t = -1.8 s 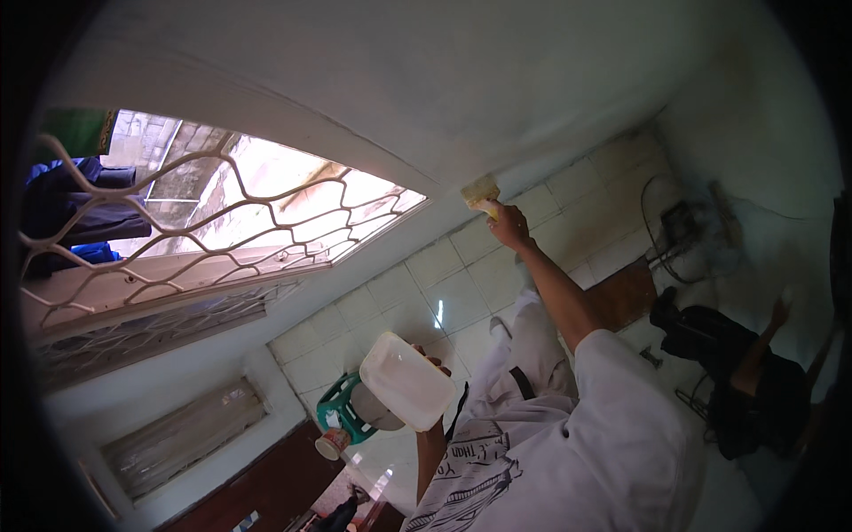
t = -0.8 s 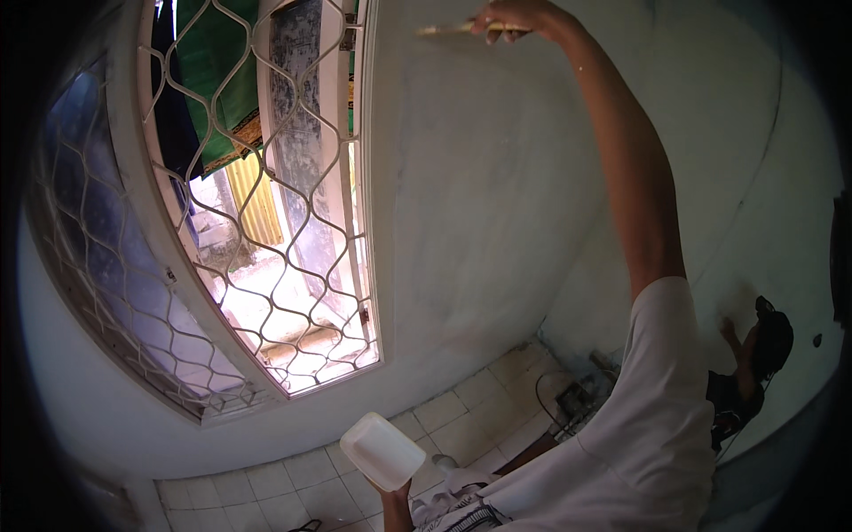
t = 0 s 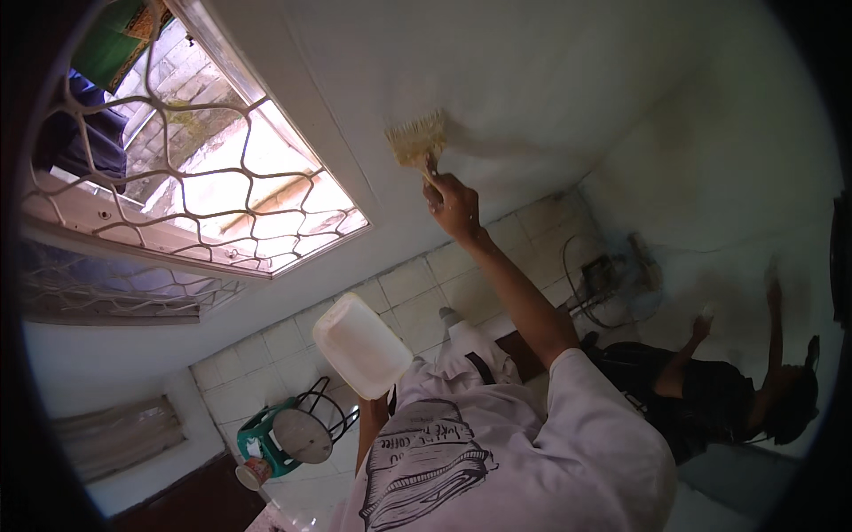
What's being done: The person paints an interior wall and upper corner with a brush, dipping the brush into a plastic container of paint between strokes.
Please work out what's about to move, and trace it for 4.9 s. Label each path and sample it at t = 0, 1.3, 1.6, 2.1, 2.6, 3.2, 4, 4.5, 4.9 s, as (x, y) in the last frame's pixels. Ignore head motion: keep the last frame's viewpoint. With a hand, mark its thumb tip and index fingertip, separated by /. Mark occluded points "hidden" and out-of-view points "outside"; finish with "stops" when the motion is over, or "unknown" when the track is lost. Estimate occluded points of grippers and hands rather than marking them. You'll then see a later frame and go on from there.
yellow-handled paintbrush: (422, 152) (461, 160) outside hidden (454, 148) (448, 327) (370, 447) (410, 445) (400, 431)
white plastic paint container: (362, 346) (361, 351) (367, 355) (365, 374) (357, 388) (346, 393) (380, 404) (386, 403) (404, 408)
left hand: (336, 345)/(355, 319) (346, 353)/(372, 323) (343, 354)/(371, 320) (335, 370)/(362, 333) (323, 390)/(345, 352) (321, 385)/(347, 347) (328, 405)/(364, 371) (347, 398)/(382, 377) (359, 399)/(396, 379)
right hand: (429, 189)/(427, 160) (475, 175)/(476, 157) outside unknown

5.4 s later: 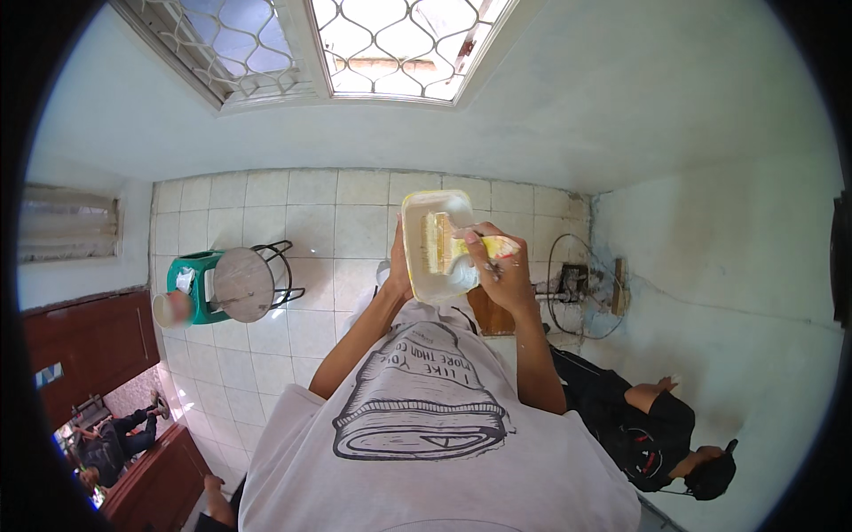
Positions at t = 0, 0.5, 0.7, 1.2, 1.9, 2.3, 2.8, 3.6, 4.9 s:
yellow-handled paintbrush: (454, 242) (445, 240) (437, 238) (417, 235) (426, 234) (435, 239) (431, 238) (457, 231) (442, 227)
white plastic paint container: (439, 246) (431, 240) (426, 237) (404, 227) (401, 227) (405, 235) (421, 240) (434, 219) (430, 221)
left hand: (399, 217)/(441, 211) (390, 209)/(435, 202) (386, 207)/(431, 199) (363, 202)/(407, 188) (371, 205)/(401, 196) (385, 208)/(417, 204) (401, 211)/(432, 213) (407, 196)/(436, 187) (384, 195)/(433, 188)
right hand: (469, 237)/(464, 235) (463, 232)/(453, 240) (449, 231)/(443, 236) (430, 224)/(424, 229) (475, 218)/(452, 229) (476, 217)/(456, 230) (468, 228)/(451, 230) (503, 216)/(481, 223) (485, 242)/(463, 233)

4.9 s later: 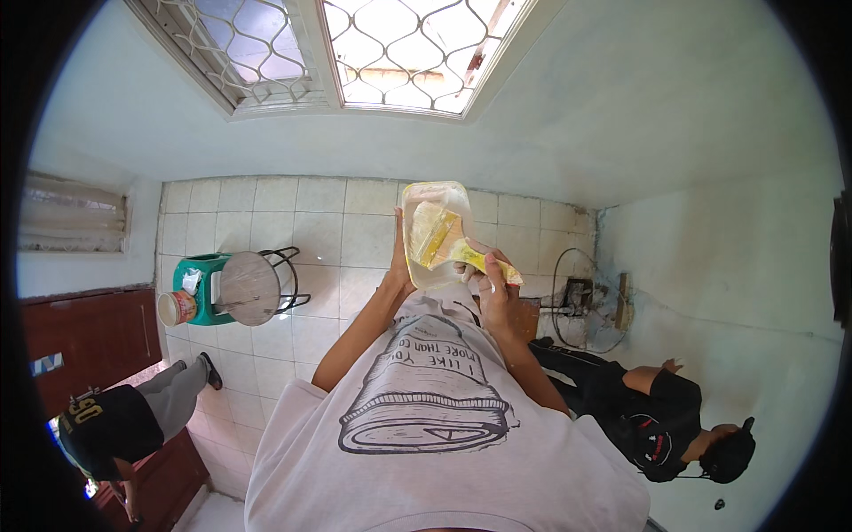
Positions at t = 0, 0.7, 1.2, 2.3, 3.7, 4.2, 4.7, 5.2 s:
yellow-handled paintbrush: (447, 241) (435, 235) (437, 230) (428, 249) (582, 147) (539, 159) (527, 166) (538, 164)
white plastic paint container: (437, 234) (418, 234) (405, 232) (418, 241) (443, 161) (460, 168) (453, 211) (455, 221)
left hand: (393, 207)/(440, 201) (374, 204)/(419, 195) (370, 210)/(400, 195) (389, 212)/(426, 215) (410, 142)/(457, 136) (451, 154)/(470, 150) (436, 195)/(455, 193) (442, 205)/(460, 203)
right hand: (489, 256)/(468, 246) (484, 238)/(461, 232) (498, 240)/(480, 231) (458, 270)/(451, 238) (583, 160)/(566, 161) (541, 166)/(531, 176) (528, 172)/(522, 179) (540, 171)/(534, 176)

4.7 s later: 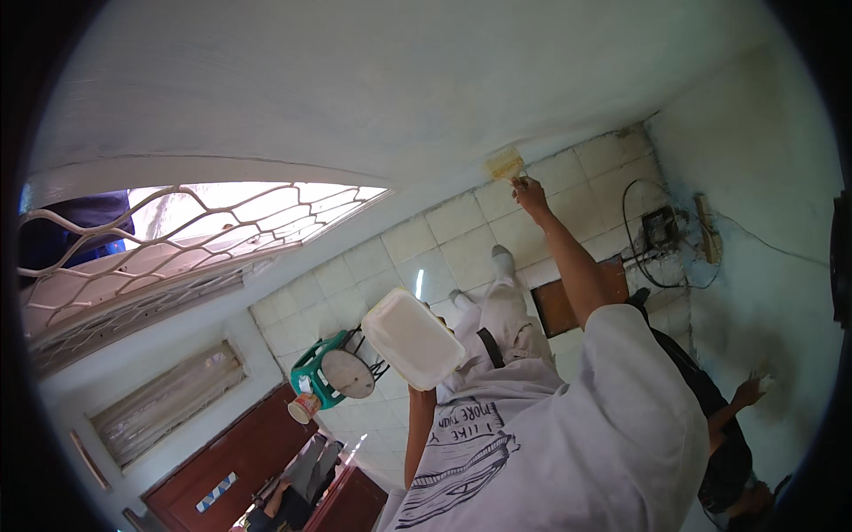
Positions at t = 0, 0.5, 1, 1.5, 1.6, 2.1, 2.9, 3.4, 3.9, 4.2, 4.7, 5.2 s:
yellow-handled paintbrush: (509, 169) (518, 162) (530, 118) (520, 108) (523, 131) (514, 157) (529, 53) (525, 174) (518, 138) (560, 41) (540, 53) (515, 159)
white plastic paint container: (413, 339) (421, 345) (429, 311) (417, 312) (410, 330) (391, 349) (391, 259) (360, 322) (366, 324) (393, 278) (379, 288) (372, 342)
left hand: (388, 339)/(411, 313) (399, 340)/(423, 316) (408, 309)/(433, 282) (399, 311)/(416, 283) (391, 328)/(411, 301) (373, 351)/(389, 325) (381, 267)/(390, 245) (346, 332)/(363, 304) (348, 325)/(369, 293) (373, 277)/(394, 249) (361, 294)/(375, 265) (356, 344)/(374, 310)
right hand: (512, 178)/(512, 186) (525, 171)/(522, 179) (543, 135)/(538, 151) (534, 130)/(532, 143) (529, 150)/(528, 157) (517, 165)/(515, 176) (558, 83)/(546, 96) (526, 176)/(525, 185) (527, 147)/(522, 157) (591, 66)/(575, 83) (544, 92)/(546, 120) (523, 178)/(520, 187)

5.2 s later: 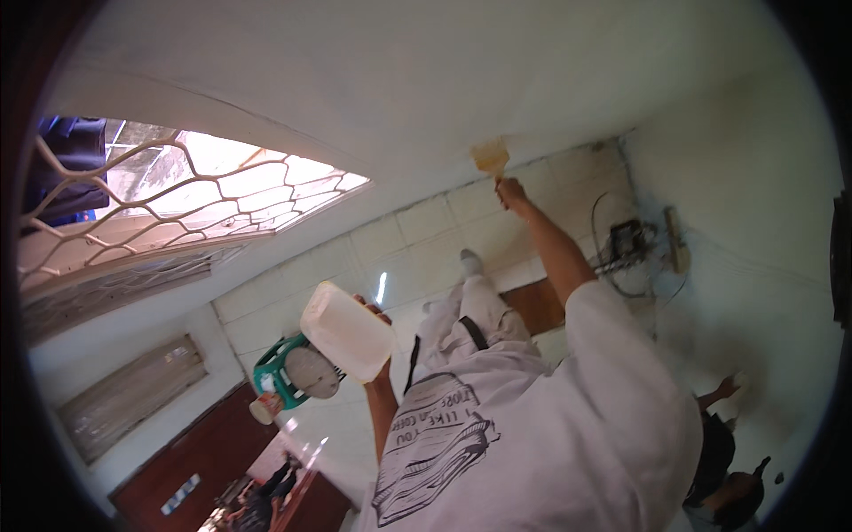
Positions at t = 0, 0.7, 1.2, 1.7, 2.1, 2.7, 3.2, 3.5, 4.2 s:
yellow-handled paintbrush: (493, 162) (504, 124) hidden (493, 104) (482, 155) (497, 137) hidden outside outside
white plastic paint container: (347, 331) (358, 302) (378, 268) (340, 323) (327, 368) (322, 341) (352, 260) (338, 282) (321, 297)
left hand: (331, 333)/(349, 299) (340, 304)/(360, 273) (360, 264)/(383, 241) (325, 324)/(339, 292) (310, 374)/(321, 336) (304, 346)/(321, 307) (328, 257)/(348, 231) (318, 280)/(335, 253) (305, 299)/(318, 275)
right hand: (499, 181)/(496, 189) (513, 136)/(503, 152) unknown

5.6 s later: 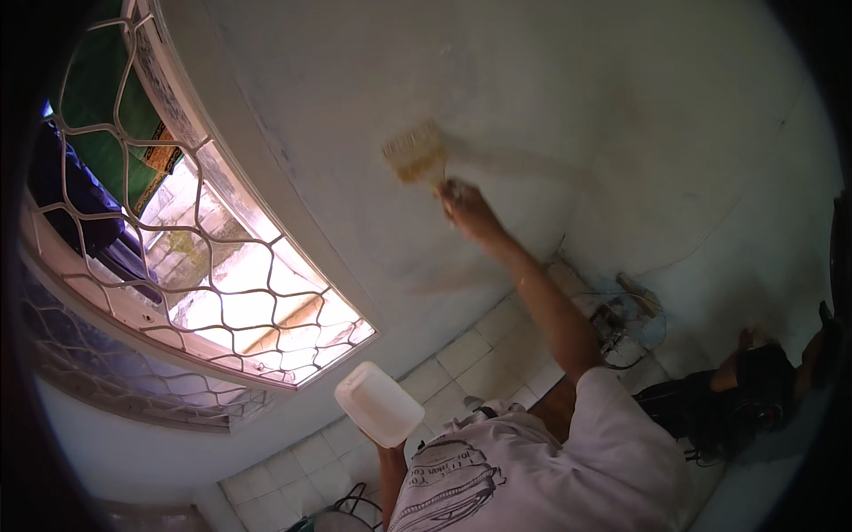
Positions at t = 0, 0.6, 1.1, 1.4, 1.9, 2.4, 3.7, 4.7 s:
yellow-handled paintbrush: (423, 165) (461, 324) (462, 305) (457, 278) (473, 331) (494, 408) outside outside
white plastic paint container: (379, 404) (378, 410) (394, 437) (394, 431) (397, 441) (415, 488) (432, 515) (471, 517)
left hand: (358, 411)/(373, 387) (361, 414)/(381, 386) (377, 437)/(383, 413) (375, 436)/(380, 408) (380, 448)/(386, 412) (386, 500)/(396, 475) (389, 521)/(419, 494) (433, 521)/(462, 500)
right hand: (434, 187)/(434, 204) (462, 328)/(465, 336) (467, 310)/(464, 319) (463, 293)/(467, 302) (483, 352)/(474, 356) (499, 439)/(493, 421) outside outside

